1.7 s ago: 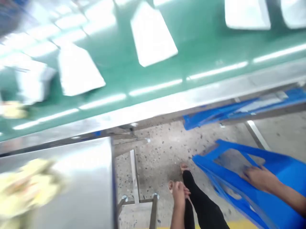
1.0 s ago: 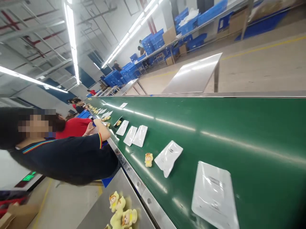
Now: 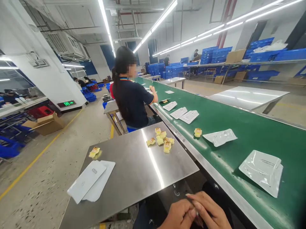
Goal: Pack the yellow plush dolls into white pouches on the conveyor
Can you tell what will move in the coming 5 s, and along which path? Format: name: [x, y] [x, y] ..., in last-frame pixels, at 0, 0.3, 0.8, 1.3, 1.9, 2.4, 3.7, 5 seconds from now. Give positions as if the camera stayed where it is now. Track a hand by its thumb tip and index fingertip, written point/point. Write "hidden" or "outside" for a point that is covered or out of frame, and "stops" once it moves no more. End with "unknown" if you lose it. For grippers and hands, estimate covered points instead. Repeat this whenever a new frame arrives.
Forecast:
white pouch: [87, 181] [87, 181] [87, 177] [135, 176] [198, 179] [199, 172] [222, 189] [281, 133]
white pouch: hidden hidden hidden hidden [188, 106] [188, 106] [188, 106] [196, 109]
yellow plush doll: [197, 133] [197, 133] [197, 133] [197, 133] [197, 133] [197, 133] [206, 169] hidden
left hand: [195, 208]/[200, 218] [157, 177]/[164, 181] [103, 170]/[102, 164] [127, 182]/[134, 171] [184, 174]/[186, 179] [185, 175]/[183, 171] [208, 186]/[204, 181] [188, 118]/[188, 116]
right hand: [194, 205]/[186, 198] [171, 182]/[168, 181] [157, 165]/[156, 166] [157, 178]/[154, 179] [200, 171]/[193, 172] [191, 161]/[188, 162] [211, 164]/[223, 166] unknown

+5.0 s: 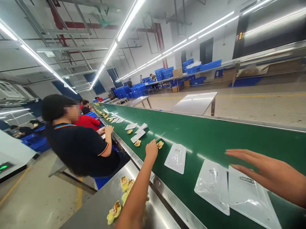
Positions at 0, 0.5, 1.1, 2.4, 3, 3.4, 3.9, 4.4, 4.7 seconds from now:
white pouch: [160, 137] [155, 181] [154, 193] [178, 177] [189, 175] hidden hidden hidden hidden
white pouch: [131, 127] [131, 127] [131, 127] [131, 127] [131, 127] [140, 126] [113, 152] hidden outside
yellow plush doll: [160, 145] [160, 145] [169, 152] hidden hidden hidden hidden hidden hidden
left hand: [158, 145]/[158, 142] [134, 192]/[141, 167] [156, 182]/[156, 180] [174, 189]/[170, 171] [153, 182]/[154, 175] unknown

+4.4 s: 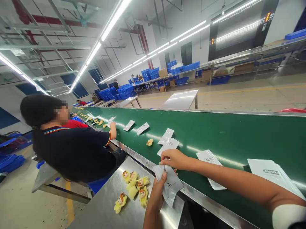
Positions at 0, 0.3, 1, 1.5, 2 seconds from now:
white pouch: [169, 183] [182, 195] [187, 198] [186, 208] [183, 192]
yellow plush doll: [154, 147] [154, 147] [179, 169] [183, 186] hidden
yellow plush doll: [150, 142] [150, 142] [150, 142] [150, 142] [170, 154]
left hand: [165, 171]/[168, 166] [167, 177]/[167, 173] [182, 192]/[177, 186] [185, 197]/[182, 191] [181, 182]/[181, 180]
right hand: [161, 163]/[163, 162] [170, 156]/[175, 160] [183, 177]/[172, 166] [186, 195]/[176, 186] [173, 161]/[170, 161]

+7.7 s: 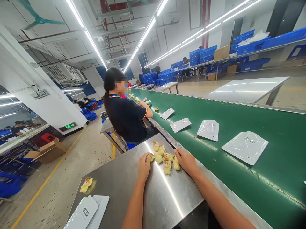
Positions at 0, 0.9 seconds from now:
left hand: [149, 156]/[151, 153] [142, 156]/[144, 152]

